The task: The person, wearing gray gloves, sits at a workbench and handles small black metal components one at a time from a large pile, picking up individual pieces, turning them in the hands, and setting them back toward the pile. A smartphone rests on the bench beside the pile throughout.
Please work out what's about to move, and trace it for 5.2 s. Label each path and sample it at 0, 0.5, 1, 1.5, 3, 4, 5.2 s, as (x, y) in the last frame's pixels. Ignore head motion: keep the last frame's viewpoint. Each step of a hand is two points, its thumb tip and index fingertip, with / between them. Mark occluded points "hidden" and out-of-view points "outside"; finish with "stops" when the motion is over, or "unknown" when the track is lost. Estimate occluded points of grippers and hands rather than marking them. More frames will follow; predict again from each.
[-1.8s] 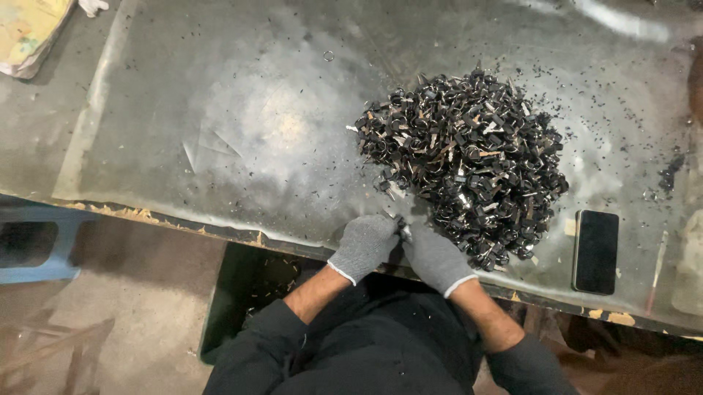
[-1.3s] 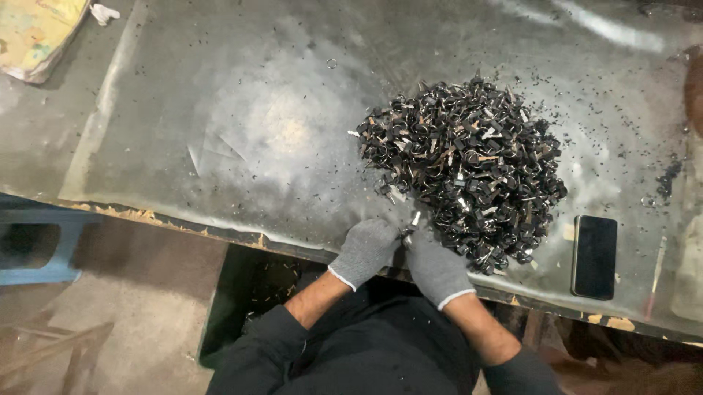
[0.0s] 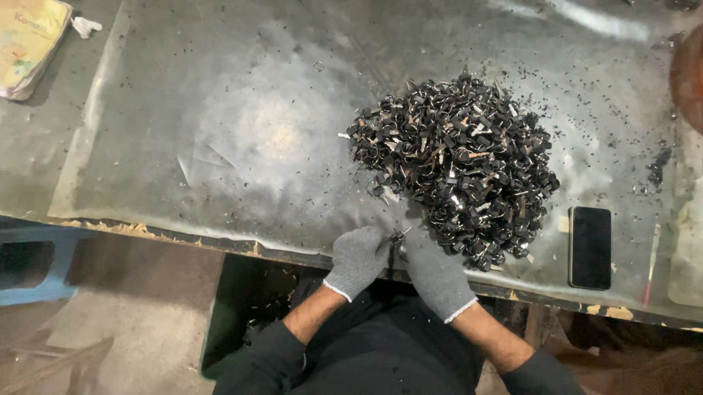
small metal trimming knife: (402, 250) (403, 241) (404, 249) (395, 241) (411, 239) (407, 247) hidden
black-headed keys on a ring: (398, 236) (396, 233) (391, 226) (387, 225) hidden hidden hidden
black-headed keys on a ring: (378, 189) (378, 189) (378, 189) (378, 189) hidden (394, 241) (401, 223)
left hand: (386, 245)/(381, 245) (388, 247)/(385, 247) (384, 239)/(378, 235) (375, 240)/(379, 232) (385, 232)/(378, 211) (382, 249)/(392, 237) (383, 237)/(386, 231)
right hand: (414, 260)/(414, 242) (408, 252)/(416, 244) (402, 254)/(409, 233) (391, 257)/(397, 235) (401, 246)/(413, 228) (408, 259)/(404, 240) (407, 247)/(407, 239)

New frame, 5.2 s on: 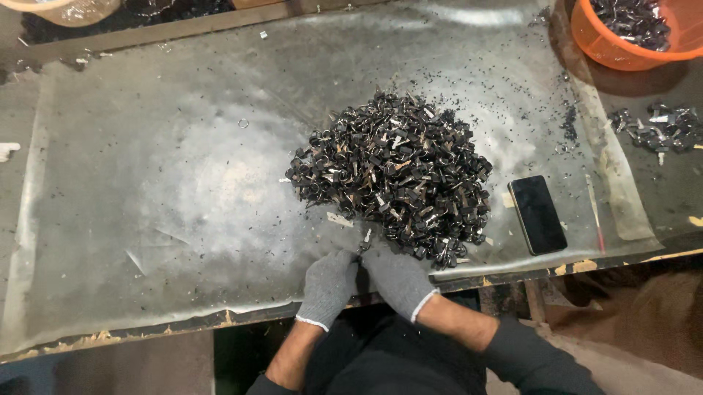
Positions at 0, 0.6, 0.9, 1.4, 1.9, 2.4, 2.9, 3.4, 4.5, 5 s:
small metal trimming knife: hidden hidden hidden (364, 256) (365, 257) (365, 258) (366, 258) (370, 259) hidden (364, 272)
left hand: (352, 263)/(353, 257) (353, 265)/(353, 259) (353, 269)/(354, 261) (354, 266)/(354, 261) (357, 267)/(356, 262) (351, 269)/(353, 265) (358, 269)/(356, 264) (355, 267)/(354, 257) (358, 272)/(348, 274) (355, 278)/(353, 272)
right hand: (377, 267)/(375, 258) (372, 269)/(372, 254) (371, 262)/(375, 250) (370, 266)/(373, 256) (374, 265)/(374, 260) (369, 271)/(371, 257) (370, 272)/(375, 260) (368, 271)/(373, 265) (383, 280)/(379, 266) (378, 277)/(376, 265)

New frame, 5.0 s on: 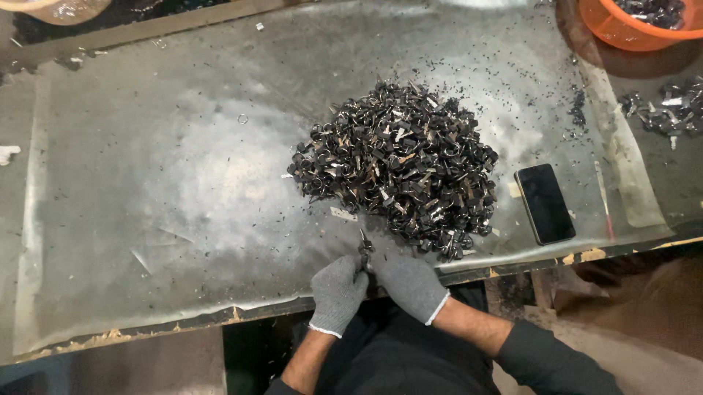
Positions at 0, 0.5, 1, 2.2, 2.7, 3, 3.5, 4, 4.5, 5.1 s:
small metal trimming knife: (369, 266) (375, 257) (378, 265) (369, 255) (371, 250) (364, 259) (371, 262) (375, 255) (376, 257) (374, 279)
left hand: (361, 272)/(359, 266) (362, 268)/(358, 268) (353, 264)/(345, 263) (356, 259)/(354, 249) (353, 260)/(349, 238) (351, 265)/(353, 244) (359, 267)/(353, 265) (353, 270)/(344, 268) (351, 204)/(337, 198) (356, 285)/(357, 263)
right hand: (384, 270)/(382, 258) (378, 270)/(380, 258) (380, 275)/(387, 257) (378, 258)/(380, 240) (377, 260)/(380, 247) (369, 269)/(376, 256) (385, 268)/(385, 257) (375, 268)/(379, 251) (375, 269)/(379, 239) (371, 284)/(361, 262)

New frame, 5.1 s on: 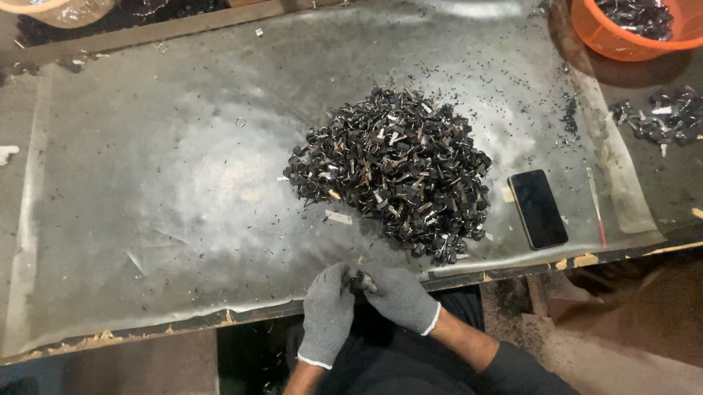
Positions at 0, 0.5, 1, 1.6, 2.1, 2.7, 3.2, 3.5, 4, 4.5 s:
small metal trimming knife: (368, 282) (383, 276) (360, 261) hidden hidden hidden (358, 262) (371, 260) (371, 263) (371, 266)
black-headed keys on a ring: (354, 279) (364, 283) (351, 246) (356, 244) (357, 242) (350, 237) (352, 242) (362, 251) (360, 252) (357, 247)
left hand: (350, 288)/(351, 266) (357, 294)/(361, 284) (346, 266)/(348, 255) (351, 266)/(351, 259) (352, 264)/(350, 259) (344, 266)/(347, 245) (345, 270)/(344, 250) (350, 267)/(341, 268) (353, 270)/(350, 271) (346, 264)/(341, 264)
right hand: (365, 287)/(355, 265) (368, 294)/(371, 280) (367, 272)/(367, 246) (373, 266)/(371, 257) (374, 258)/(376, 241) (361, 271)/(364, 259) (358, 282)/(358, 269) (382, 273)/(380, 249) (373, 267)/(377, 258) (370, 275)/(374, 260)

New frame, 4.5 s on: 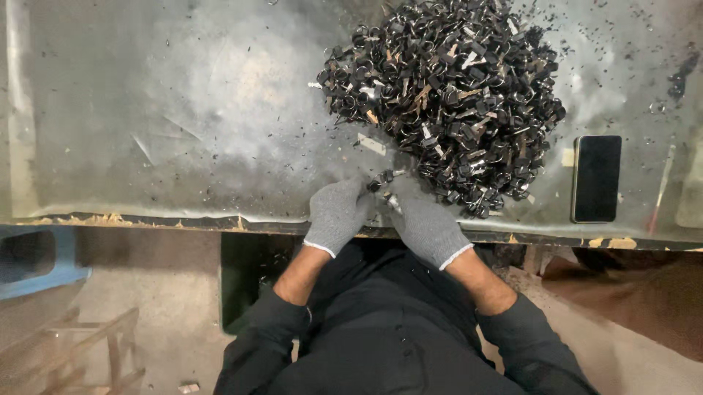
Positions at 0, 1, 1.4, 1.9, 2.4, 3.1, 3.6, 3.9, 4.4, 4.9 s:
left hand: (368, 195)/(361, 194) (364, 194)/(364, 190) (371, 194)/(365, 192) (367, 196)/(368, 190) (370, 197)/(364, 195) (366, 204)/(367, 196) (371, 210)/(371, 204) (382, 220)/(370, 215) (377, 188)/(377, 163) (369, 194)/(368, 180)
right hand: (391, 212)/(398, 196) (395, 192)/(400, 186) (401, 198)/(403, 188) (399, 196)/(402, 184) (391, 206)/(389, 172) (390, 212)/(397, 199) (388, 213)/(390, 202) (392, 208)/(395, 175) (397, 211)/(399, 197) (386, 205)/(395, 198)

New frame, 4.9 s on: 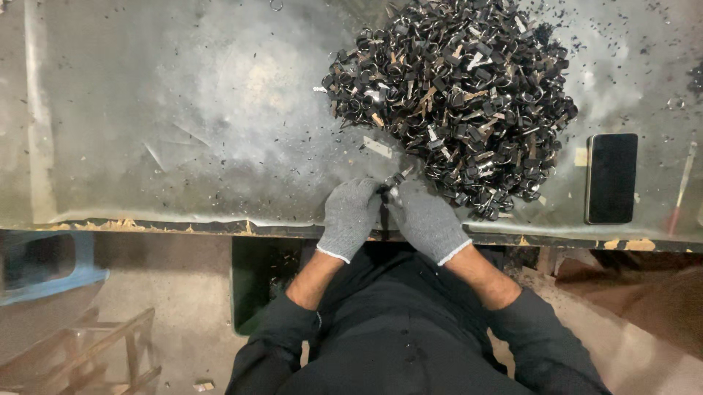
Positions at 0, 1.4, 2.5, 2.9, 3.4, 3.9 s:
black-headed keys on a ring: (393, 181) (384, 176) (350, 220) hidden hidden hidden
left hand: (375, 197)/(375, 182) (373, 202)/(376, 181) (339, 228)/(336, 227) (347, 116)/(342, 102) (376, 202)/(373, 177) (373, 204)/(377, 193)
right hand: (393, 208)/(402, 201) (390, 202)/(397, 187) (396, 207)/(404, 187) (384, 209)/(403, 202) (402, 216)/(406, 190) (395, 211)/(403, 196)

